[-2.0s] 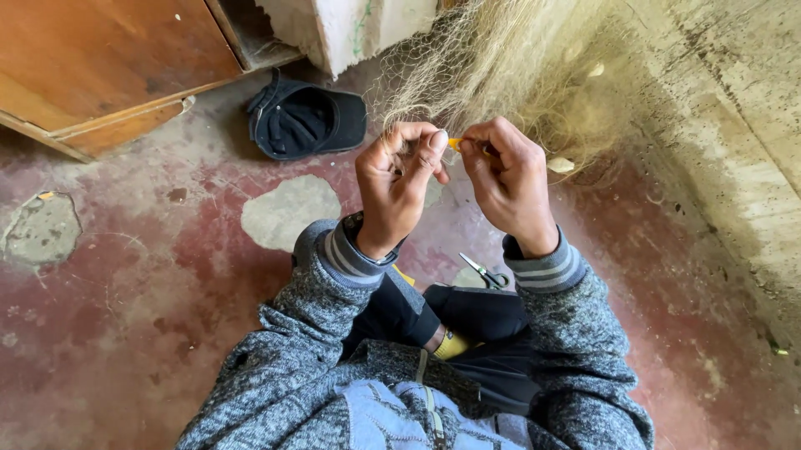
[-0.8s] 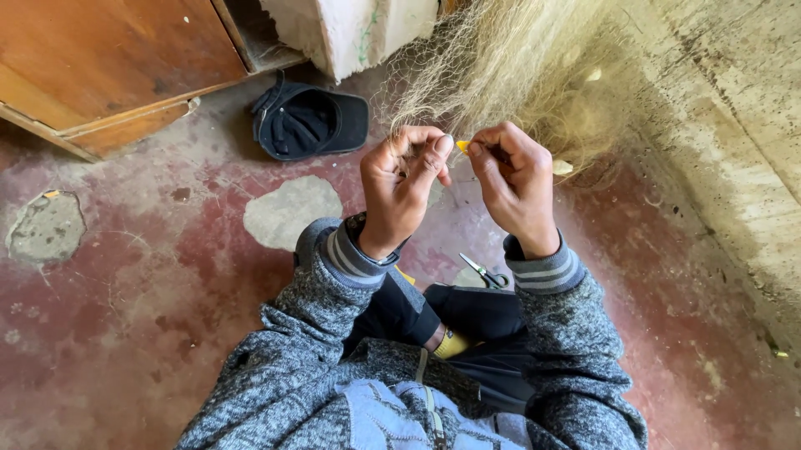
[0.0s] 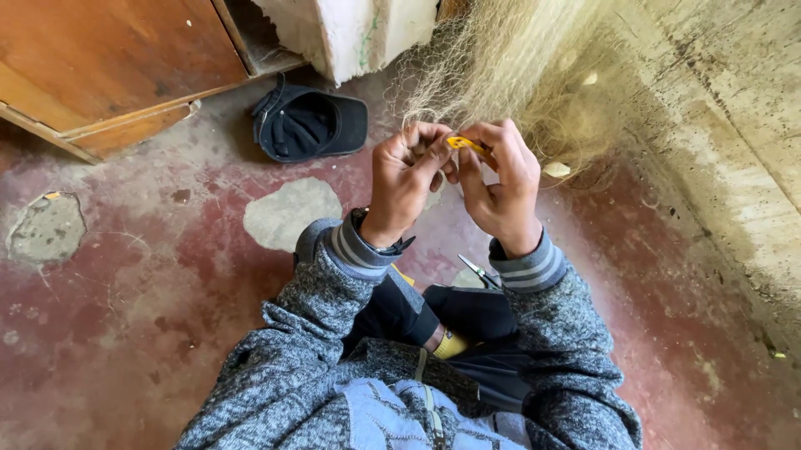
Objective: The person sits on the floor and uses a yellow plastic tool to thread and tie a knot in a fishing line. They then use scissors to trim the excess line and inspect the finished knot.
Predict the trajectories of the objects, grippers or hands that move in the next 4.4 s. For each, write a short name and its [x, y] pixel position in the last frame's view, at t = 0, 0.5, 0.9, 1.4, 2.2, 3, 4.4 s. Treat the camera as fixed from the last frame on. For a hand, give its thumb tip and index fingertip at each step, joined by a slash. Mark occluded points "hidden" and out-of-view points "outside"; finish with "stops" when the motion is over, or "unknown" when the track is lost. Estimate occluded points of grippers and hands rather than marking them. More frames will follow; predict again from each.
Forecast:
yellow plastic netting needle: [468, 144] [581, 150] [477, 155] [491, 151] [474, 152] [605, 193] [564, 165]
pale nylon fishing net: [511, 67] [509, 71] [509, 70] [505, 72] [510, 72] [506, 77] [510, 84]
left hand: [452, 137]/[454, 143] [452, 132]/[453, 140] [457, 136]/[457, 135] [454, 140]/[456, 138] [457, 144]/[460, 145] [452, 143]/[454, 146] [476, 132]/[479, 135]
right hand: [467, 145]/[464, 133] [587, 144]/[589, 142] [488, 155]/[478, 149] [487, 146]/[475, 141] [477, 153]/[475, 135] [650, 173]/[641, 169] [545, 155]/[529, 149]

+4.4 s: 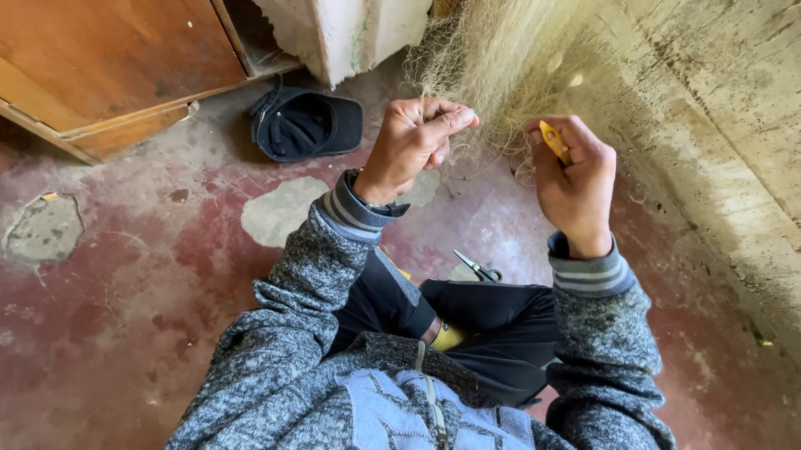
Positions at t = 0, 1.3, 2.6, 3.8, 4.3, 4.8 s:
yellow plastic netting needle: [554, 141] [495, 229] [514, 204] [512, 213] stops
pale nylon fishing net: [503, 65] [501, 69] [521, 85] [532, 96] [541, 93] [551, 97]
left hand: [472, 110]/[475, 115] [458, 111]/[459, 123] [436, 128]/[447, 134] [473, 166]/[467, 146] [467, 158]/[466, 159] [462, 159]/[464, 170]
right hand: [536, 133]/[522, 127] [487, 223]/[472, 214] [489, 196]/[490, 186] [485, 205]/[501, 189] [492, 206]/[506, 191] [500, 205]/[508, 188]

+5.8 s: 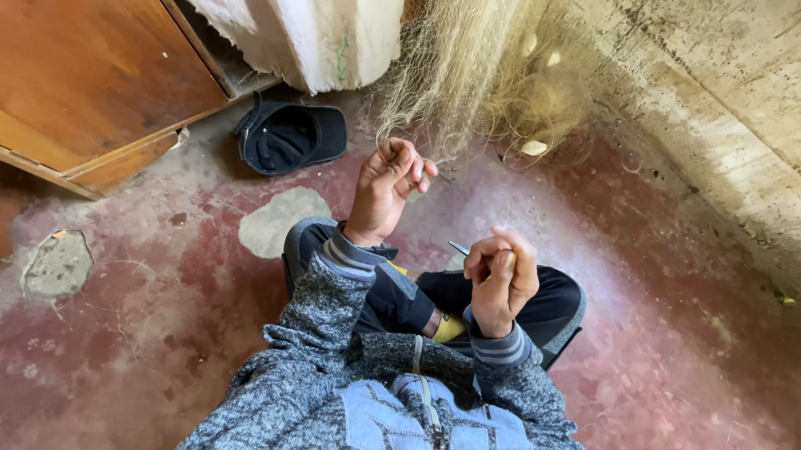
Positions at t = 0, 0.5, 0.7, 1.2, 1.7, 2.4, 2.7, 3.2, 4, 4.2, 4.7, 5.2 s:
yellow plastic netting needle: [512, 254] [434, 252] [457, 235] [419, 261] [440, 254] [353, 299] [399, 267] [431, 155] [434, 154] [433, 154] [426, 153] [419, 115]
pale nylon fishing net: [476, 72] [474, 76] [469, 77] [463, 78] [453, 80] [457, 80] [454, 80] [457, 81] [463, 79] [463, 77] [458, 78] [423, 64]
left hand: [406, 150]/[410, 161] [410, 153]/[414, 164] [404, 153]/[410, 162] [419, 165]/[410, 157] [396, 154]/[393, 149] [418, 169]/[415, 163] [411, 170]/[406, 158] [407, 172]/[409, 163] [410, 171]/[414, 158] [410, 172]/[417, 153] [411, 169]/[414, 148] [421, 168]/[413, 150]
right hand: [509, 254]/[485, 235] [445, 256]/[435, 250] [469, 237]/[460, 233] [426, 260]/[416, 257] [450, 253]/[439, 248] [349, 295]/[338, 296] [402, 265]/[385, 269] [438, 157]/[431, 154] [442, 156]/[448, 138] [454, 153]/[463, 133] [432, 152]/[425, 141] [444, 95]/[446, 93]

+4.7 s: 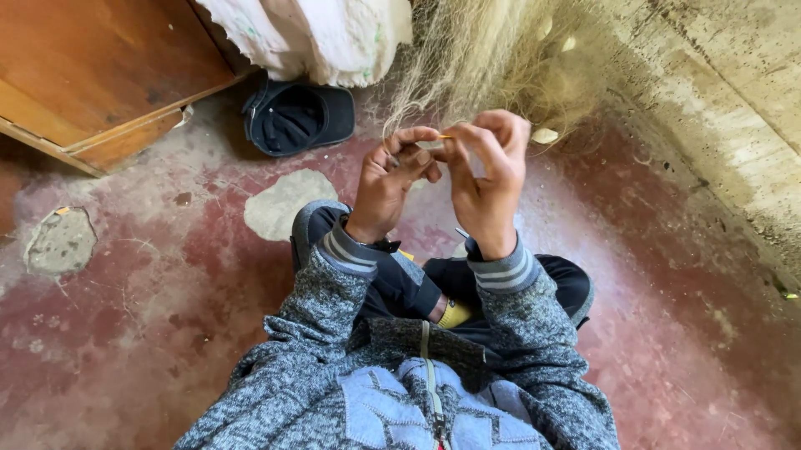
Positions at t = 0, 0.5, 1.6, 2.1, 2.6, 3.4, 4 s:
yellow plastic netting needle: [449, 138] [461, 95] [461, 112] [457, 106] [456, 113] [452, 118] [454, 106]
pale nylon fishing net: [483, 60] [448, 43] [473, 57] [473, 55] [475, 55] [470, 61] [469, 62]
left hand: [429, 155]/[433, 132] [441, 154]/[432, 134] [423, 117]/[423, 121] stops
right hand: [455, 138]/[449, 126] [492, 73]/[491, 71] [469, 110]/[460, 108] [463, 100]/[454, 101] [460, 110]/[456, 107] [455, 112]/[450, 111] [461, 98]/[457, 101]

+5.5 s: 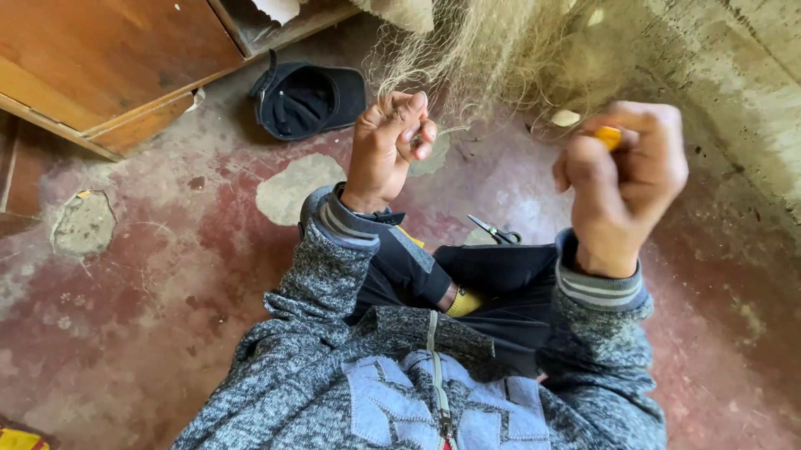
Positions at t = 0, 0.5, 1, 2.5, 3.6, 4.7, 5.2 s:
yellow plastic netting needle: [607, 138] [531, 131] [547, 67] [520, 88] [520, 122] [477, 110] [465, 114]
pale nylon fishing net: [493, 50] [477, 47] [461, 43] [479, 38] [503, 42] [499, 29] [497, 33]
left hand: [419, 100]/[415, 118] [420, 100]/[422, 114] [420, 104]/[419, 118] [445, 104]/[449, 109] [417, 104]/[427, 120] [421, 103]/[434, 112] [424, 110]/[438, 119]
right hand: [582, 135]/[589, 132] [496, 137]/[490, 131] [512, 74]/[503, 76] [485, 90]/[474, 94] [510, 119]/[485, 123] [478, 105]/[465, 108] [484, 110]/[469, 100]

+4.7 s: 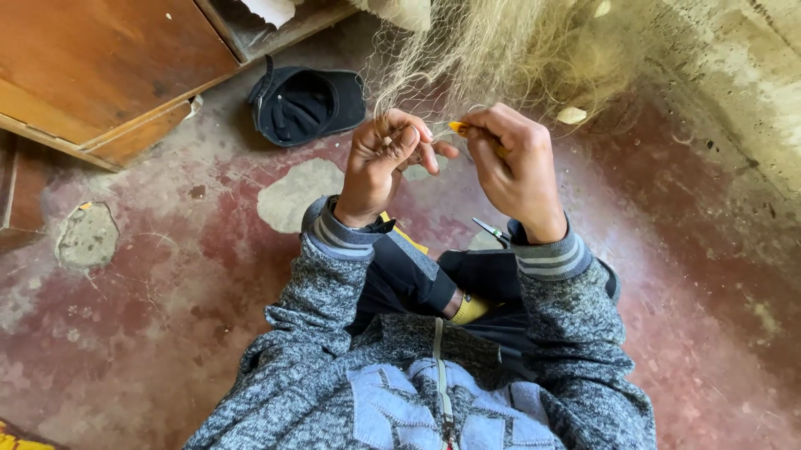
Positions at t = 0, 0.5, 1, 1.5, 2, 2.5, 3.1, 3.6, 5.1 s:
yellow plastic netting needle: [473, 134] [461, 139] [460, 158] [541, 190] [511, 165] [482, 144] [449, 213] [469, 181] [460, 145]
left hand: [414, 128]/[428, 135] [418, 131]/[433, 140] [423, 130]/[435, 139] [423, 130]/[432, 135] [421, 135]/[430, 124] [421, 139]/[431, 126] [431, 139]/[432, 127] [438, 147]/[428, 130] [439, 161]/[432, 141]
right hand: [474, 128]/[461, 131] [480, 134]/[464, 124] [471, 157]/[460, 147] [566, 188]/[560, 174] [510, 170]/[497, 159] [473, 139]/[462, 132] [433, 204]/[421, 200] [461, 182]/[450, 179] [449, 140]/[441, 125]

